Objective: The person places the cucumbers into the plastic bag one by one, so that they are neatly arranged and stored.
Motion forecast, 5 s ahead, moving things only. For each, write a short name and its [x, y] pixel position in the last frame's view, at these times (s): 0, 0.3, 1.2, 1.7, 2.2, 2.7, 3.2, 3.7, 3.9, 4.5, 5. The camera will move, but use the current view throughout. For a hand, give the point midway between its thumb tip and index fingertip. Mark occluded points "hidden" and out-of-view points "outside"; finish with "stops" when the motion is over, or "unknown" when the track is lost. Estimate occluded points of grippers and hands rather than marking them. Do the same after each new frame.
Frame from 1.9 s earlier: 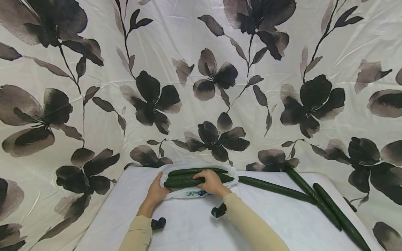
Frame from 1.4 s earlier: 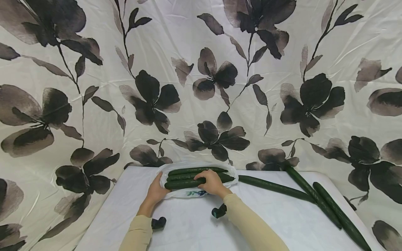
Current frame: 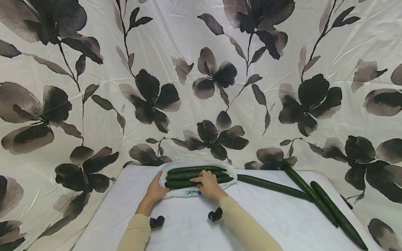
dark green cucumber: [276, 187] [276, 187] [276, 187] [276, 187] [276, 187] [276, 187] [276, 187] [276, 187] [275, 187] [275, 184] [273, 177]
right hand: [188, 181] [188, 181] [188, 182] [194, 179] [210, 174] [233, 171] [254, 175] [270, 185] [271, 187] [273, 183] [276, 178]

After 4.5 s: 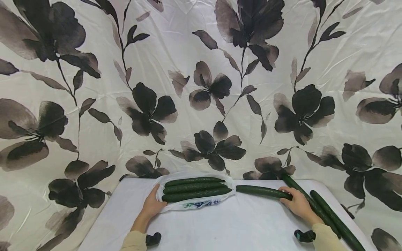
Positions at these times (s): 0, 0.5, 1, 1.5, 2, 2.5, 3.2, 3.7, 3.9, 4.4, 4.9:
dark green cucumber: [274, 193] [272, 186] [255, 178] [233, 174] [219, 175] [202, 176] [198, 177] [195, 177] stops
right hand: [273, 193] [275, 187] [260, 180] [238, 175] [225, 175] [210, 175] [203, 175] [199, 175] [197, 174] stops

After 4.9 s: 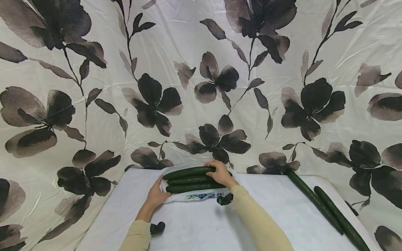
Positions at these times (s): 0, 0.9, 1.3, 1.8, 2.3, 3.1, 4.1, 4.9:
right hand: [199, 169] [201, 170] [203, 170] [204, 169] [209, 170] [230, 175] [271, 179] [294, 183]

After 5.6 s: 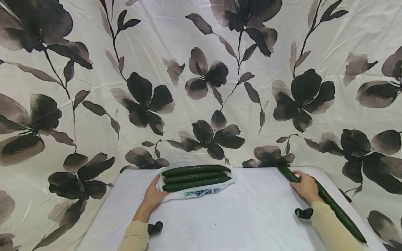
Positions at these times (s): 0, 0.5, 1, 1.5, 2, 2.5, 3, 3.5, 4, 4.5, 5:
dark green cucumber: [305, 190] [300, 189] [282, 185] [257, 180] [230, 181] [210, 181] [197, 180] [194, 179] stops
right hand: [285, 178] [278, 177] [262, 173] [238, 173] [214, 179] [195, 181] [183, 178] [178, 176] stops

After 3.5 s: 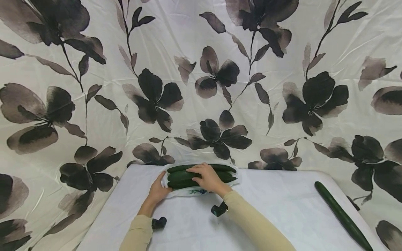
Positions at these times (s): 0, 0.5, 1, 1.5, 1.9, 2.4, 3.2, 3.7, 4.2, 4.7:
right hand: [184, 174] [182, 171] [182, 172] [182, 173] [182, 174] [182, 175] [183, 176] [183, 176] [185, 174] [197, 173]

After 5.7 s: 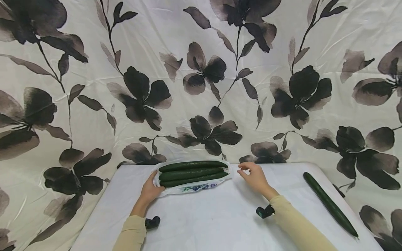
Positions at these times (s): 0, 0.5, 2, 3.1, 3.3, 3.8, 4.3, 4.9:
dark green cucumber: [330, 204] [330, 204] [330, 203] [328, 201] [320, 200] [292, 193] [272, 186] [248, 184]
right hand: [232, 169] [262, 169] [317, 191] [310, 190] [303, 189] [274, 181] [254, 180] [232, 180]

